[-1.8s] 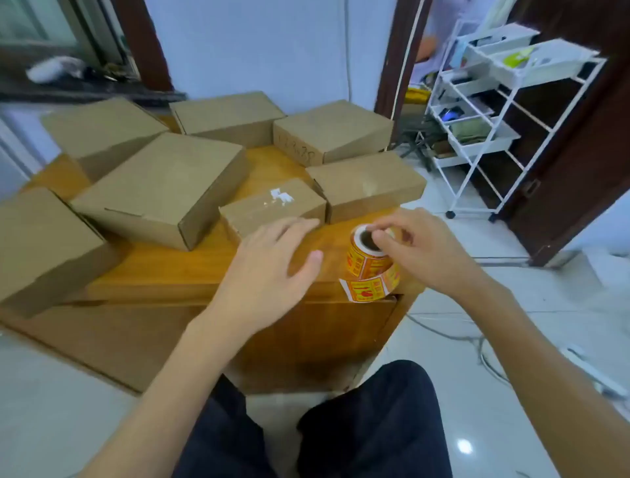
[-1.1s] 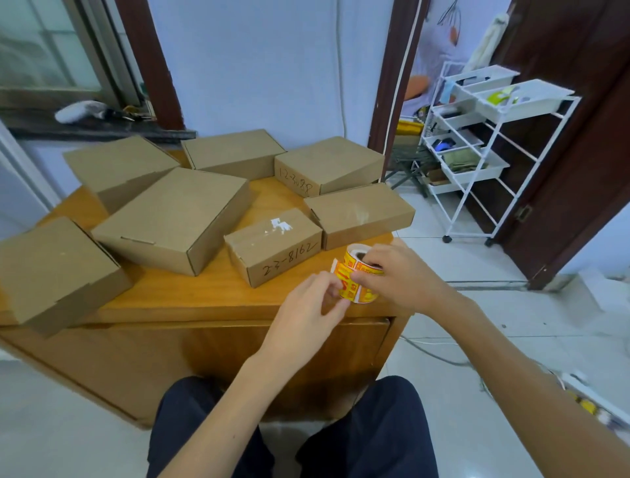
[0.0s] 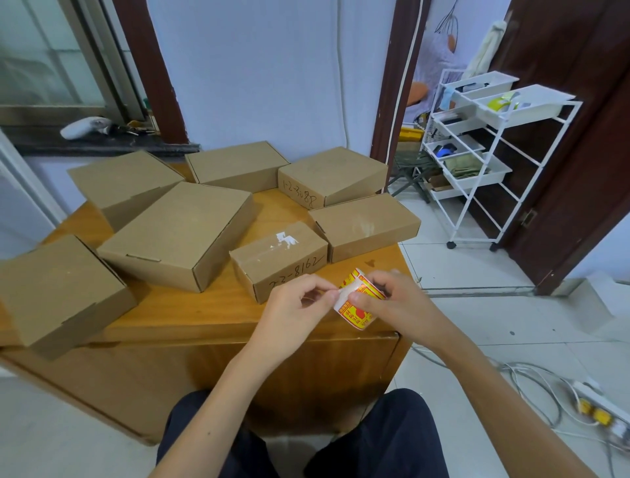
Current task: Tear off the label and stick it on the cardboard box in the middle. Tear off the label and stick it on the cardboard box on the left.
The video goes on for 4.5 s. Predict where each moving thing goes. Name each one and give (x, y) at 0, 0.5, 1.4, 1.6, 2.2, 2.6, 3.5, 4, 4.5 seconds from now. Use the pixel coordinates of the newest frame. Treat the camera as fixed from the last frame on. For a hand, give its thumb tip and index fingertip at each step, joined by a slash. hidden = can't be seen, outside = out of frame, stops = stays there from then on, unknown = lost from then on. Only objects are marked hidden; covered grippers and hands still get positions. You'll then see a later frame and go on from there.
roll of yellow and red labels: (361, 300) (359, 288) (347, 283) (346, 278) (320, 269) (325, 265) (327, 270) (314, 269) (269, 259)
yellow and red fragile label: (350, 285) (292, 247) (282, 246) (281, 245) (276, 246) stops
yellow and red fragile label: hidden hidden hidden hidden hidden (318, 256) (318, 259) (303, 249) (233, 233)
left hand: (339, 291)/(344, 291) (271, 244)/(277, 240) (276, 253)/(277, 246) (278, 256)/(279, 249) (326, 286)/(319, 242) (319, 278)/(316, 245) (311, 280)/(312, 269) (288, 259)/(290, 256) (211, 241)/(216, 239)
right hand: (349, 292)/(349, 289) (352, 281)/(352, 282) (338, 278)/(339, 278) (337, 270)/(338, 278) (324, 237)/(313, 264) (325, 269)/(317, 258) (323, 273)/(314, 270) (310, 269)/(302, 264) (268, 259)/(260, 254)

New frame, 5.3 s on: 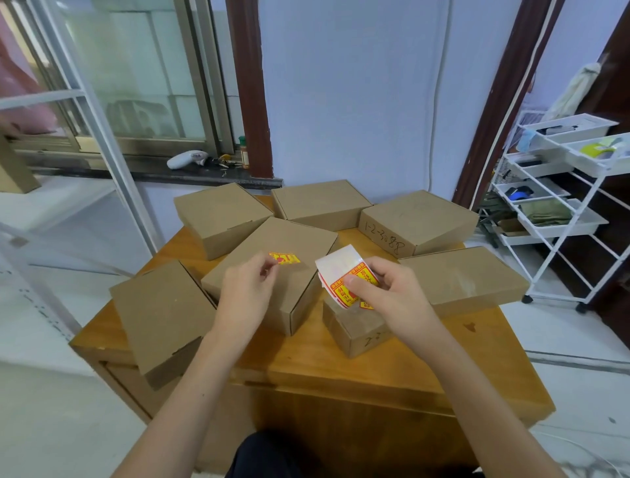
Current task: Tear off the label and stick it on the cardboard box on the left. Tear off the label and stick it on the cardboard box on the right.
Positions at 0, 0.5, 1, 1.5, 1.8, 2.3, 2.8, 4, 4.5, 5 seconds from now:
roll of yellow and red labels: (346, 277) (359, 280) (365, 284) (390, 304) (429, 312) (474, 321) (478, 326) (487, 332) (494, 332) (505, 326)
yellow and red fragile label: (285, 258) (283, 270) (277, 273) stops
yellow and red fragile label: hidden hidden hidden (387, 290) (425, 298) (464, 307) (467, 311) (473, 310) (456, 295) (460, 286)
left hand: (275, 264)/(277, 267) (279, 279)/(280, 278) (352, 303)/(347, 258) (385, 310)/(381, 276) (420, 318)/(411, 269) (460, 338)/(463, 308) (463, 338)/(464, 316) (454, 317)/(459, 311) (431, 296)/(435, 296) (436, 291)/(436, 287)
right hand: (346, 277)/(340, 268) (357, 279)/(352, 272) (365, 278)/(355, 274) (394, 303)/(378, 292) (430, 310)/(416, 305) (473, 317)/(455, 310) (473, 321)/(456, 316) (475, 320)/(467, 315) (486, 324)/(480, 320) (500, 320)/(494, 315)

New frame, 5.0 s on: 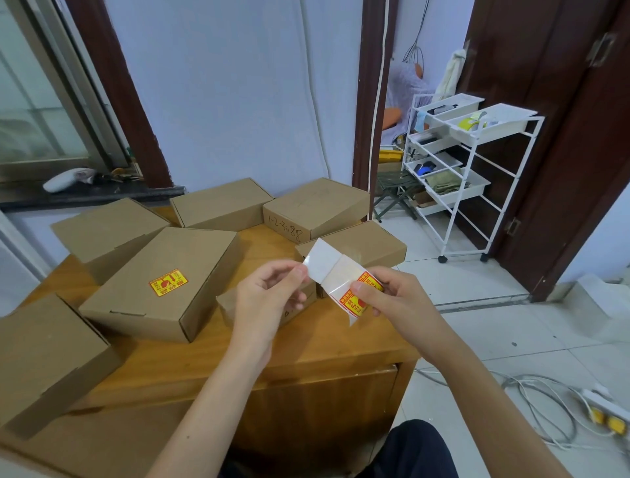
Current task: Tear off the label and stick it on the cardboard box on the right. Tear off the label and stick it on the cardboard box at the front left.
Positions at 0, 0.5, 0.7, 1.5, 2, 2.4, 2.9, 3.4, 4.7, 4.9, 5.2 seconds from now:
roll of yellow and red labels: (354, 287) (363, 281) (367, 284) (370, 282) (357, 282) (327, 294) (303, 294) (294, 295) (203, 316) (170, 316) (127, 338)
yellow and red fragile label: (321, 259) (321, 251) (328, 248) (334, 259) stops
yellow and red fragile label: hidden hidden hidden hidden hidden (322, 284) (295, 286) (285, 288) (172, 299) (143, 300) (85, 323)
left hand: (301, 268)/(303, 265) (300, 258)/(303, 255) (321, 249)/(322, 246) (330, 262)/(328, 266) (357, 302)/(356, 266) (316, 296)/(316, 267) (293, 319)/(293, 284) (285, 317)/(279, 284) (152, 307)/(159, 301) (126, 314)/(127, 311) (68, 342)/(70, 339)
right hand: (351, 282)/(345, 279) (365, 276)/(357, 283) (368, 279)/(363, 285) (370, 275)/(368, 281) (358, 268)/(348, 273) (327, 293)/(316, 288) (299, 295)/(291, 296) (288, 305)/(279, 295) (197, 313)/(191, 309) (166, 312)/(160, 311) (121, 334)/(117, 338)

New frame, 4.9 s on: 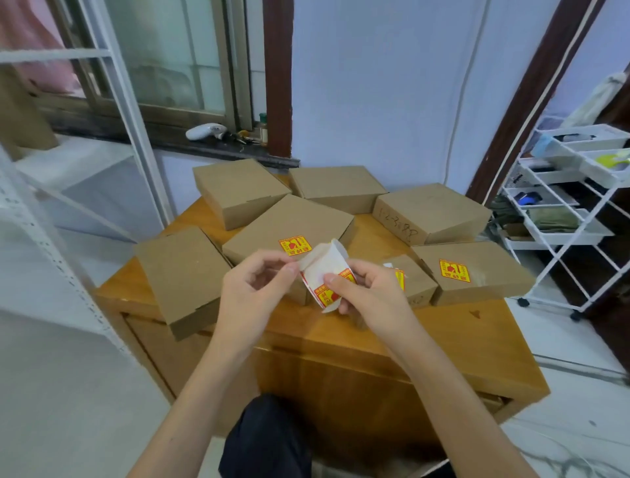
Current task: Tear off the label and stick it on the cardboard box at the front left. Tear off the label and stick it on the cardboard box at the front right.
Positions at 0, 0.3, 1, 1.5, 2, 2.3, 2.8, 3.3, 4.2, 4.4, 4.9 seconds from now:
roll of yellow and red labels: (329, 279) (283, 286) (265, 286) (267, 286) (279, 281) (298, 275) (347, 275) (390, 287) (409, 288) (418, 290) (431, 292)
yellow and red fragile label: (313, 257) (261, 262) (197, 265) (208, 278) (207, 270) (206, 278) stops
yellow and red fragile label: hidden hidden hidden hidden hidden hidden hidden (388, 276) (404, 276) (413, 277) (427, 277)
left hand: (294, 265)/(299, 263) (241, 273)/(245, 272) (188, 267)/(191, 264) (191, 284)/(192, 286) (228, 283)/(236, 272) (300, 297)/(290, 244) (347, 298)/(334, 252) (382, 304)/(386, 268) (393, 303)/(392, 280) (400, 304)/(399, 283) (417, 295)/(412, 283)
right hand: (326, 274)/(321, 271) (280, 281)/(274, 283) (262, 282)/(259, 284) (266, 281)/(262, 284) (278, 277)/(275, 277) (298, 271)/(291, 279) (355, 273)/(337, 270) (392, 287)/(381, 283) (409, 288)/(397, 285) (417, 289)/(404, 286) (429, 292)/(416, 285)

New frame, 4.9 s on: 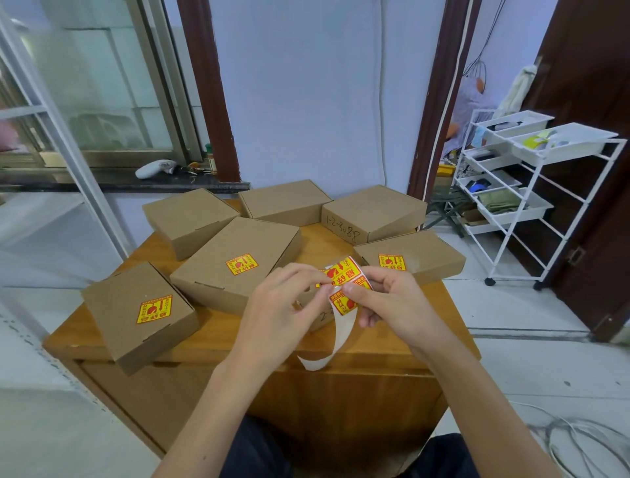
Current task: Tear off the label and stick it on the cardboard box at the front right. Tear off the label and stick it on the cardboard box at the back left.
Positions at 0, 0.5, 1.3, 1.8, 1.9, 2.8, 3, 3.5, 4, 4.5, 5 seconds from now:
roll of yellow and red labels: (348, 284) (354, 291) (378, 273) (384, 251) (386, 246) (384, 230) (385, 230) (392, 238) (381, 250) (367, 250) (363, 258)
yellow and red fragile label: (342, 271) (335, 267) (328, 255) (353, 227) (355, 221) (373, 220) stops
left hand: (332, 289)/(330, 278) (316, 271)/(321, 269) (312, 256)/(318, 257) (337, 226)/(342, 227) (344, 219)/(347, 220) (366, 215)/(367, 217) (366, 214)/(366, 219) (375, 207)/(383, 213) (377, 267)/(385, 235) (361, 266)/(363, 232) (354, 274)/(356, 250)
right hand: (344, 284)/(337, 280) (352, 288)/(346, 283) (379, 268)/(373, 265) (383, 247)/(379, 241) (384, 241)/(381, 235) (386, 226)/(382, 222) (386, 226)/(383, 223) (392, 233)/(386, 233) (385, 238)/(379, 242) (368, 252)/(356, 251) (361, 265)/(354, 258)

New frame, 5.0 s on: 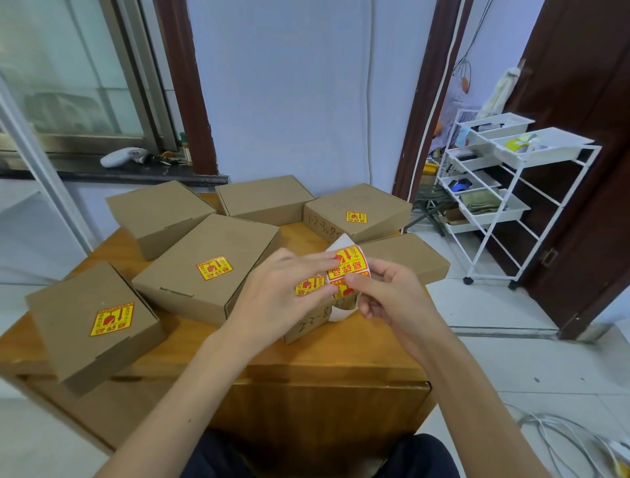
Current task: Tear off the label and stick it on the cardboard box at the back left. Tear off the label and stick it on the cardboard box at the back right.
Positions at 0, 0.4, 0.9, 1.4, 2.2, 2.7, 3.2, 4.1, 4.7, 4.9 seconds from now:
roll of yellow and red labels: (346, 269) (342, 272) (340, 275) (329, 280) (280, 256) (237, 243) (208, 227) (212, 224) (219, 224) (227, 228)
yellow and red fragile label: (346, 262) (340, 266) (338, 267) (324, 263) (240, 223) (196, 223) (170, 199) (170, 211) (166, 203) (156, 202)
left hand: (336, 286)/(338, 259) (331, 294)/(334, 264) (330, 287)/(333, 269) (309, 269)/(314, 264) (226, 239)/(231, 242) (189, 239)/(189, 236) (163, 209)/(162, 207) (164, 216)/(164, 217) (177, 210)/(187, 209) (204, 215)/(212, 207)
right hand: (343, 276)/(337, 268) (340, 283)/(332, 272) (336, 282)/(331, 272) (326, 277)/(319, 268) (281, 251)/(275, 247) (236, 242)/(233, 236) (207, 226)/(202, 220) (212, 222)/(207, 216) (218, 224)/(214, 217) (227, 230)/(221, 224)

